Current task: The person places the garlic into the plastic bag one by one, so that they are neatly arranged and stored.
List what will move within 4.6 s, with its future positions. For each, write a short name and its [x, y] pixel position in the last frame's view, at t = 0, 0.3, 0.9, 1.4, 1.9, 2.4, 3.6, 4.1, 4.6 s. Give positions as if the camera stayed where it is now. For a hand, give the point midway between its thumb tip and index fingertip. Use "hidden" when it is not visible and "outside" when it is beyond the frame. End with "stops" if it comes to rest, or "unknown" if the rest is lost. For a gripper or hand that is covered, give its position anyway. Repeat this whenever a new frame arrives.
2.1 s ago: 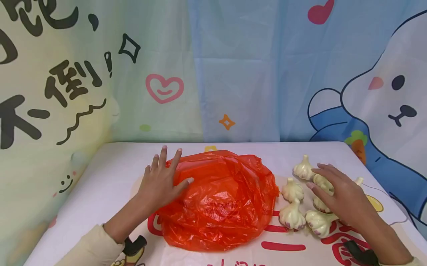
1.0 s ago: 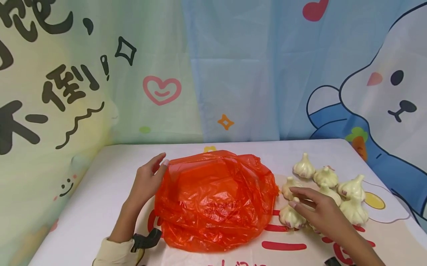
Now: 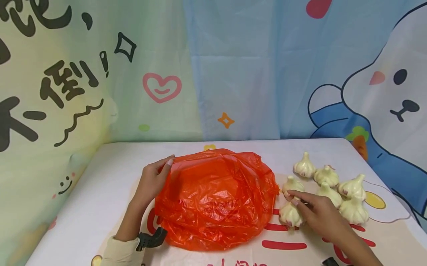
white garlic bulb: [291, 215] [286, 205] [258, 194] [236, 191] [224, 183] [225, 181] [193, 169] [189, 170] [189, 168]
right hand: [291, 194] [290, 187] [262, 179] [241, 175] [229, 168] [229, 166] [199, 156] stops

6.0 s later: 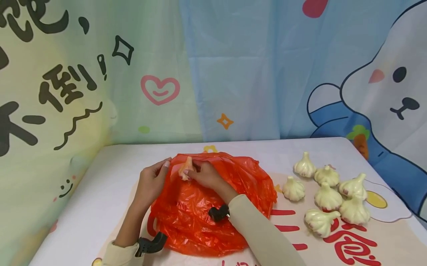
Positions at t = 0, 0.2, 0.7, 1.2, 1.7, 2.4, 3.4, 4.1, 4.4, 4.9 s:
right hand: [192, 163] [197, 162] [204, 168] [213, 172] [230, 182] [270, 196] [332, 198] [324, 205] [318, 210] [316, 209]

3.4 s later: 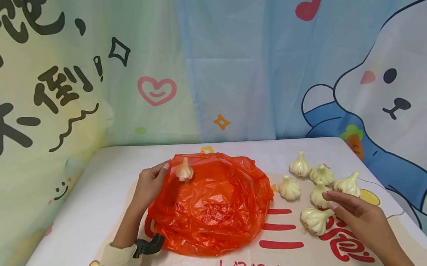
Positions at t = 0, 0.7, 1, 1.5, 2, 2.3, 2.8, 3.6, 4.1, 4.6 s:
white garlic bulb: [315, 220] [314, 221] [312, 221] [311, 220] [308, 219] [303, 214] [288, 205] [268, 189] [252, 185] [238, 183]
right hand: [328, 196] [319, 203] [313, 208] [312, 208] [308, 206] [304, 203] [291, 193] [271, 180] [256, 177] [242, 175]

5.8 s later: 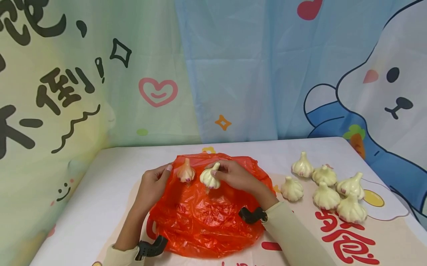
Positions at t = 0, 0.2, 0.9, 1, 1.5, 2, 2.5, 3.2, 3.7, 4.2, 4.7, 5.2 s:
white garlic bulb: [210, 177] [208, 174] [206, 168] [205, 167] [205, 168] [204, 170] [203, 168] [206, 171] stops
right hand: [214, 169] [213, 168] [214, 161] [214, 159] [212, 159] [210, 164] [209, 162] [215, 169] [222, 166] [222, 168] [227, 172] [250, 173]

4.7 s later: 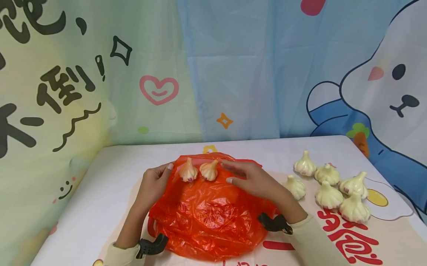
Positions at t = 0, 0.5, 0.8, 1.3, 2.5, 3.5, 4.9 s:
white garlic bulb: [295, 188] [295, 188] [295, 188] [295, 188] [292, 190] [292, 190] [275, 183]
right hand: [229, 170] [251, 172] [270, 169] [287, 167] [289, 178] [288, 178] [275, 170]

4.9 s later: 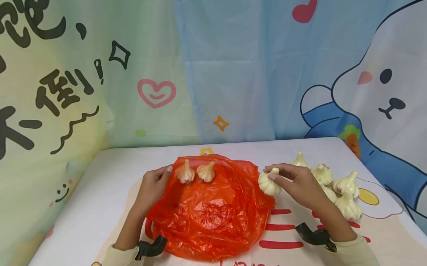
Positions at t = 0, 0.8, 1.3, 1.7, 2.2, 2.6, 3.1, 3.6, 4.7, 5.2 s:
white garlic bulb: [270, 183] [245, 188] [230, 189] [220, 187] [222, 176] [219, 173] [220, 169] stops
right hand: [270, 171] [245, 179] [231, 179] [221, 177] [225, 167] [224, 164] [226, 163] [224, 158] [233, 156] [234, 160]

